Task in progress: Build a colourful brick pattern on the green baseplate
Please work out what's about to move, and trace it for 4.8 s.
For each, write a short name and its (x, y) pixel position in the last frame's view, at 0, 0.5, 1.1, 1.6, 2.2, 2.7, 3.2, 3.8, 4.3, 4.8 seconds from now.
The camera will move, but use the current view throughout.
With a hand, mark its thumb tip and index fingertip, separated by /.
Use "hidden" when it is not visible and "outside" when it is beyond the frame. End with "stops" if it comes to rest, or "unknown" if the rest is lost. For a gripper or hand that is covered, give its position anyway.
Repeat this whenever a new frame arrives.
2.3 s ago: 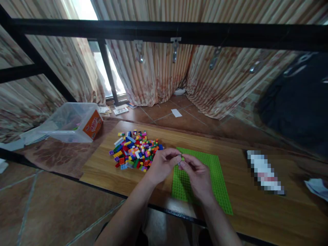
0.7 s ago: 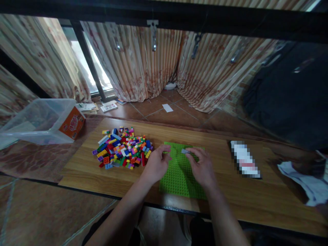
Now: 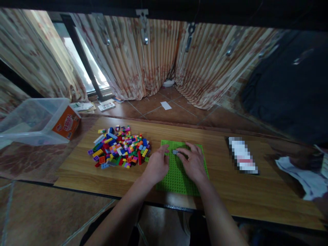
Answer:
grey brick: (175, 152) (174, 152) (174, 156) (173, 158) (173, 158) (174, 158) (172, 158) (171, 157) (172, 157) hidden
left hand: (166, 158)/(169, 147) (166, 158)/(170, 146) (165, 165)/(171, 148) (163, 166)/(172, 152) (166, 164)/(176, 159) (166, 166)/(177, 159) (165, 165)/(174, 156) (165, 165)/(172, 150) (166, 165)/(174, 156) (166, 168)/(174, 158)
right hand: (178, 153)/(176, 150) (178, 152)/(175, 151) (177, 156)/(176, 154) (177, 158)/(174, 157) (176, 158)/(174, 157) (178, 158)/(175, 157) (177, 159)/(174, 156) (175, 158)/(173, 156) stops

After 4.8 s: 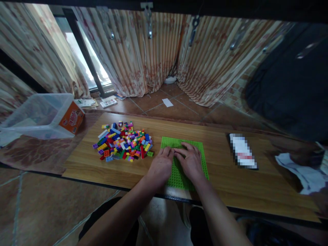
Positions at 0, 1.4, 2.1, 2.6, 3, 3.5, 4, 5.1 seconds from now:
left hand: (167, 162)/(175, 153) (146, 140)/(151, 134) (116, 128)/(119, 124) (92, 130)/(89, 127) (75, 135)/(68, 132) (65, 138)/(58, 135) (63, 139)/(55, 136) (158, 136)/(160, 135)
right hand: (176, 152)/(173, 150) (177, 153)/(176, 152) (158, 158)/(158, 154) (145, 161)/(143, 159) (141, 164)/(138, 161) (109, 163)/(109, 153) (96, 155)/(98, 153) (191, 144)/(189, 145)

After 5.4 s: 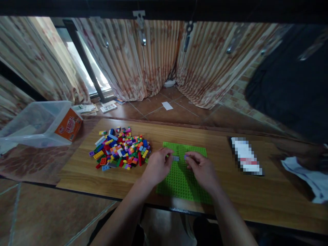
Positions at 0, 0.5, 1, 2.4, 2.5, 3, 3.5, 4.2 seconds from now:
lime green brick: (147, 161) (147, 161) (147, 161) (147, 161) (147, 161) (148, 162) (182, 156) (181, 159)
small purple brick: (186, 158) (183, 157) (181, 159) (150, 169) (148, 169) stops
left hand: (172, 157)/(177, 157) (173, 159)/(178, 157) (172, 158)/(176, 157) (131, 133)/(132, 130) (127, 133)/(129, 130) (129, 134)/(130, 132) (163, 151)/(169, 151) (174, 163)/(182, 159)
right hand: (187, 157)/(184, 155) (184, 158)/(181, 156) (182, 160)/(180, 156) (151, 172)/(149, 169) (148, 172)/(147, 169) (150, 164)/(149, 161) (185, 158)/(185, 157) (184, 161)/(182, 159)

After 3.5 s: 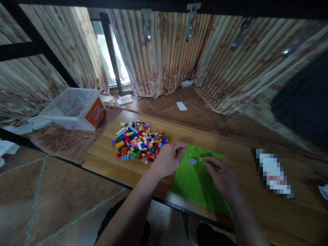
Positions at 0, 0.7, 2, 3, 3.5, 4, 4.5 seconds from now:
left hand: (185, 151)/(190, 152) (193, 165)/(201, 162) (198, 173)/(200, 163) (171, 143)/(173, 138) (167, 145)/(169, 142) (164, 145)/(167, 138) (145, 133)/(148, 125)

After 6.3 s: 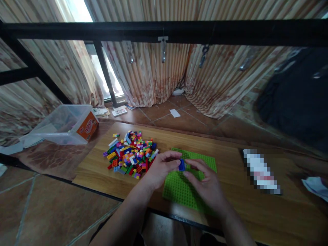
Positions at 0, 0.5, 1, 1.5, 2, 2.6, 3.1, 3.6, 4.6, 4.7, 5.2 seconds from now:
dark blue brick: (182, 165) (192, 166) (201, 169) (196, 168) stops
left hand: (182, 162)/(181, 156) (191, 167)/(191, 157) (181, 161)/(182, 158) (179, 163)/(183, 159) (186, 172)/(191, 162) (187, 176)/(194, 166) (190, 176)/(194, 166) (191, 178)/(194, 166) (149, 141)/(150, 138) (147, 142)/(148, 138) (148, 152)/(151, 150)
right hand: (185, 171)/(183, 162) (191, 172)/(190, 162) (197, 170)/(203, 170) (198, 169)/(195, 167) (198, 169)/(196, 167) (198, 168)/(196, 166) (199, 169)/(196, 167) (198, 168)/(196, 167) (200, 163)/(199, 164) (198, 163)/(197, 165) (197, 165)/(197, 166)

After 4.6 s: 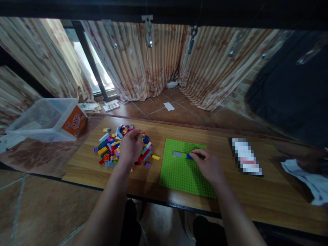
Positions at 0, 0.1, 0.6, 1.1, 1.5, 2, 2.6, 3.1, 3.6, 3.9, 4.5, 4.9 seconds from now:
small light blue brick: hidden hidden hidden hidden (158, 144) (172, 152) (170, 154) (169, 155) (155, 162) (149, 161) stops
small orange brick: hidden hidden hidden hidden (155, 140) (169, 150) (170, 158) (163, 154) (132, 146) (131, 148) hidden hidden
left hand: (141, 135)/(142, 131) (139, 135)/(140, 131) (140, 145)/(144, 143) (142, 141)/(143, 143) (158, 141)/(157, 145) (172, 150)/(171, 154) (174, 152)/(172, 155) (169, 159)/(168, 158) (137, 150)/(138, 149) (135, 151)/(136, 150) (137, 146)/(140, 146) (106, 148)/(108, 145)
right hand: (191, 153)/(191, 155) (190, 153)/(189, 155) (189, 155)/(189, 156) (191, 154)/(190, 154) (179, 153)/(179, 149) (172, 154)/(169, 151) (172, 152)/(171, 149) (170, 154)/(170, 152) (156, 163)/(152, 161) (152, 163)/(147, 161) stops

